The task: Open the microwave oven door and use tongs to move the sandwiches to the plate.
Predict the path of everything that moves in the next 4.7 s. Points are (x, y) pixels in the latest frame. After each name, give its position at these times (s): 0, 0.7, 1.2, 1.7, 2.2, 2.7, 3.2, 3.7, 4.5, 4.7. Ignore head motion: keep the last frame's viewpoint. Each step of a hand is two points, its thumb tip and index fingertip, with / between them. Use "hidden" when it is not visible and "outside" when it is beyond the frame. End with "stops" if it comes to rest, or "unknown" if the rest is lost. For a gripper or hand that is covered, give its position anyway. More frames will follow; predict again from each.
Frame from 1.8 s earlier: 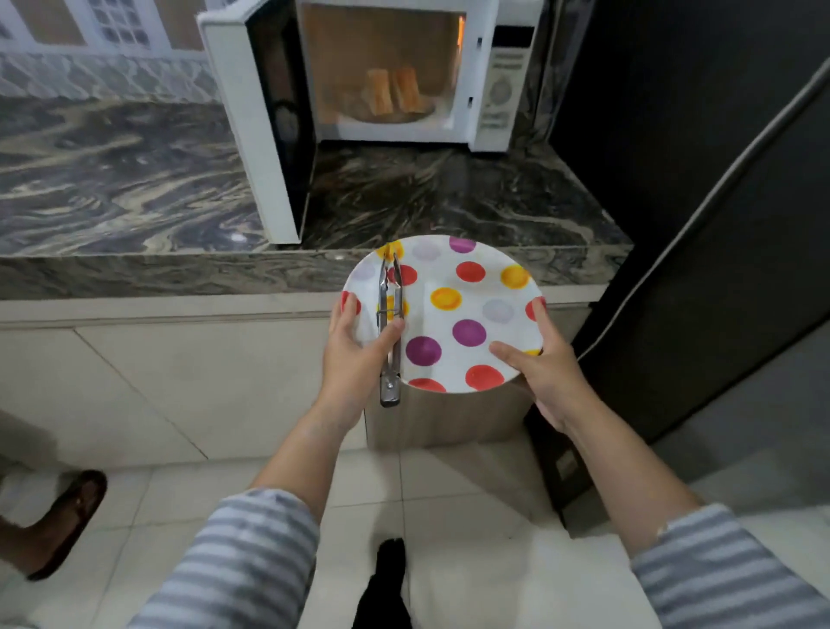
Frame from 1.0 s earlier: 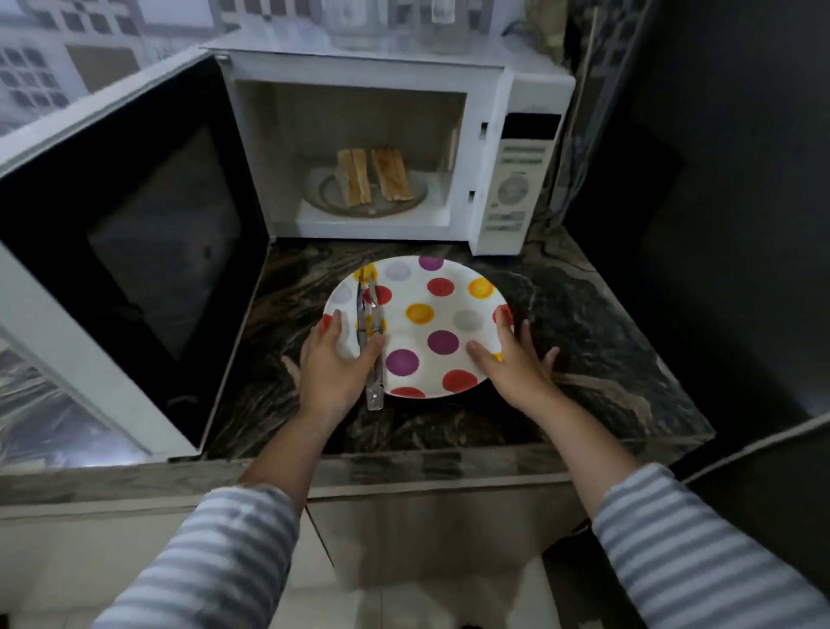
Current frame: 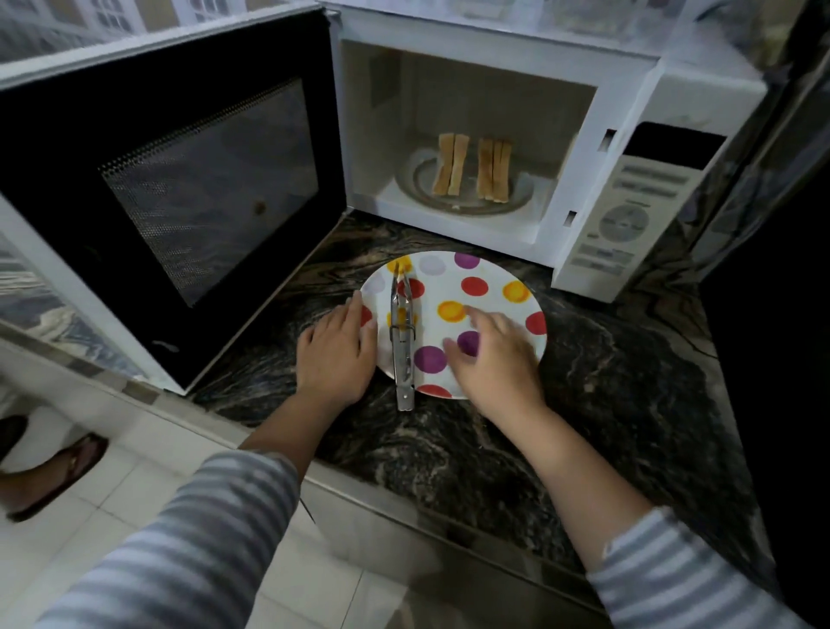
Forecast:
metal tongs: (403, 337) (430, 295) (443, 297) (420, 316) (434, 319) (442, 315) (460, 268) (451, 178) (448, 183) (448, 228)
white bread sandwich: (450, 165) (450, 165) (450, 165) (450, 165) (450, 165) (450, 165) (450, 165) (450, 165) (446, 170) (444, 215)
left hand: (369, 319)/(356, 289) (365, 329)/(354, 295) (365, 329)/(354, 294) (397, 337)/(390, 276) (410, 319)/(422, 293) (418, 316)/(429, 293) (391, 302)/(376, 259) (380, 317)/(361, 275) stops
right hand: (444, 333)/(467, 299) (439, 343)/(455, 324) (452, 321)/(468, 313) (440, 344)/(455, 327) (450, 337)/(459, 317) (449, 344)/(469, 299) (463, 296)/(488, 296) (443, 196)/(462, 217) (446, 196)/(461, 214) (442, 247)/(460, 264)

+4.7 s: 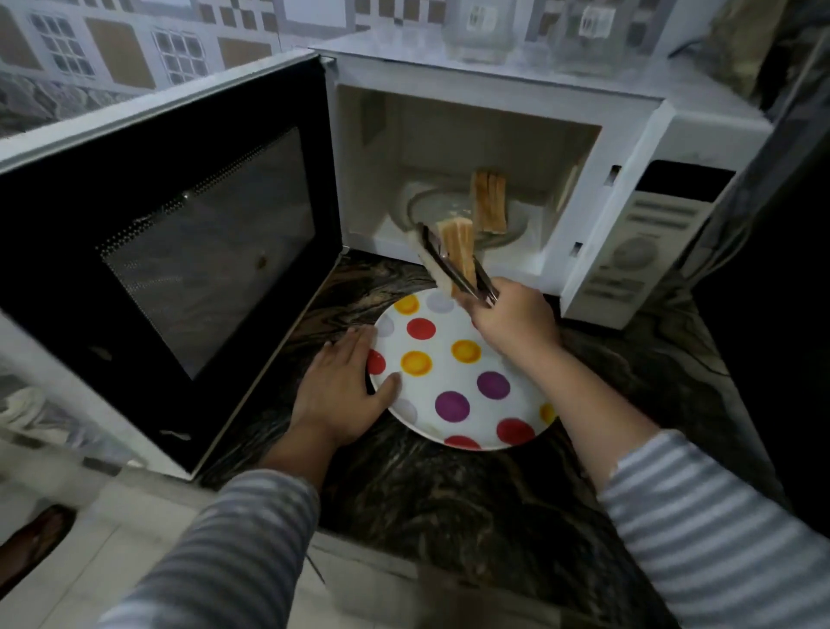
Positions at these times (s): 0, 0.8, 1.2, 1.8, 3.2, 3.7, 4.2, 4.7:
metal tongs: (460, 268) (460, 365) (496, 222) (490, 214) (516, 374) (571, 325) (446, 309) (399, 348)
white bread sandwich: (453, 254) (448, 365) stops
white bread sandwich: (489, 202) (489, 202) (489, 202) (489, 197) (499, 340) (513, 368) stops
left hand: (400, 374)/(371, 322) (389, 378)/(368, 324) (387, 373)/(369, 321) (395, 364)/(371, 317) (396, 374)/(370, 322) (406, 368)/(361, 311) (417, 328)/(419, 269) (368, 355)/(366, 323)
right hand: (457, 289)/(475, 304) (458, 398)/(490, 377) (486, 246)/(514, 254) (491, 232)/(497, 240) (517, 393)/(543, 360) (561, 359)/(588, 337) (471, 321)/(480, 306) (435, 378)/(441, 334)

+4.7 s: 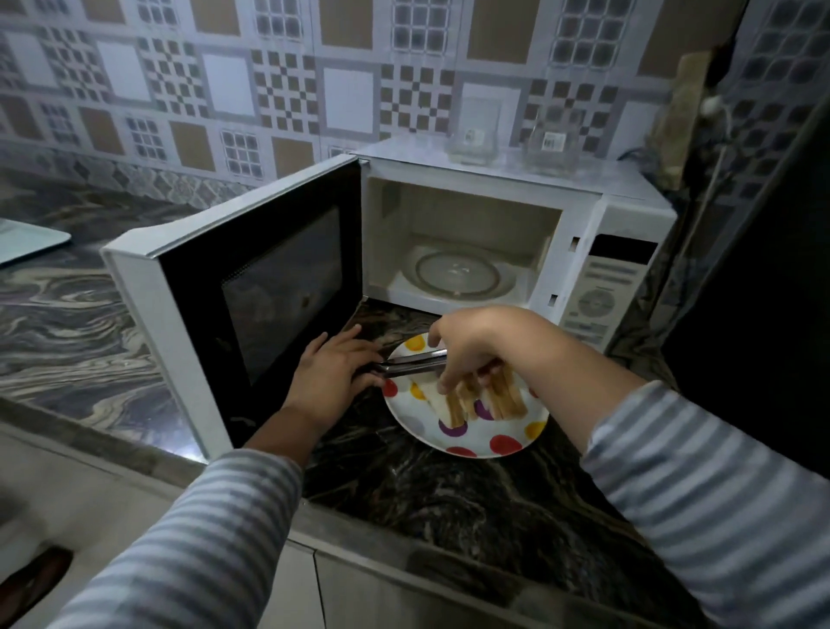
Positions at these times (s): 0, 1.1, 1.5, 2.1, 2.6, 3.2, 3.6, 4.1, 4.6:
white polka-dot plate: (466, 394) (466, 394) (466, 394) (466, 394) (461, 391) (423, 520) outside outside outside
metal tongs: (412, 363) (421, 386) (419, 409) (419, 409) (409, 406) (330, 612) outside outside outside
left hand: (386, 375)/(385, 351) (385, 383)/(363, 353) (392, 393)/(377, 370) (407, 385)/(387, 360) (400, 372)/(387, 352) (326, 513)/(317, 470) outside outside outside
right hand: (439, 387)/(444, 358) (431, 404)/(451, 404) (440, 382)/(459, 397) (519, 398)/(528, 377) (516, 397)/(533, 369) (480, 523)/(498, 451) outside/(391, 599) outside/(176, 613) (2, 562)/(54, 465)

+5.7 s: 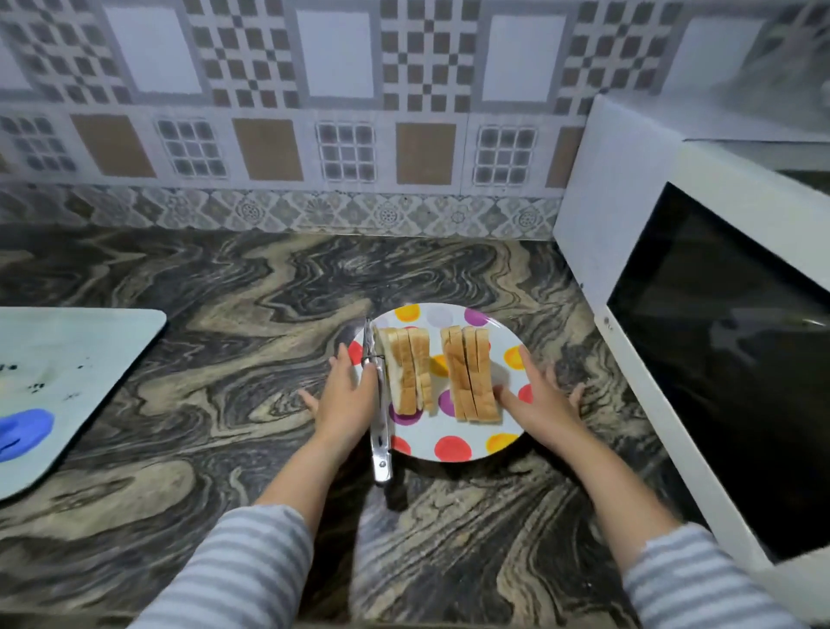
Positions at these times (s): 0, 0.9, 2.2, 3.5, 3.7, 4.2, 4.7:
white polka-dot plate: (441, 380) (456, 357) stops
metal tongs: (377, 399) (396, 405) hidden hidden hidden hidden hidden
microwave door: (726, 363) (726, 363) (811, 326) (815, 253) outside outside outside
left hand: (369, 362)/(341, 343) (376, 357)/(350, 335) outside outside outside outside outside
right hand: (495, 381)/(521, 343) (519, 383)/(534, 351) outside outside outside outside outside

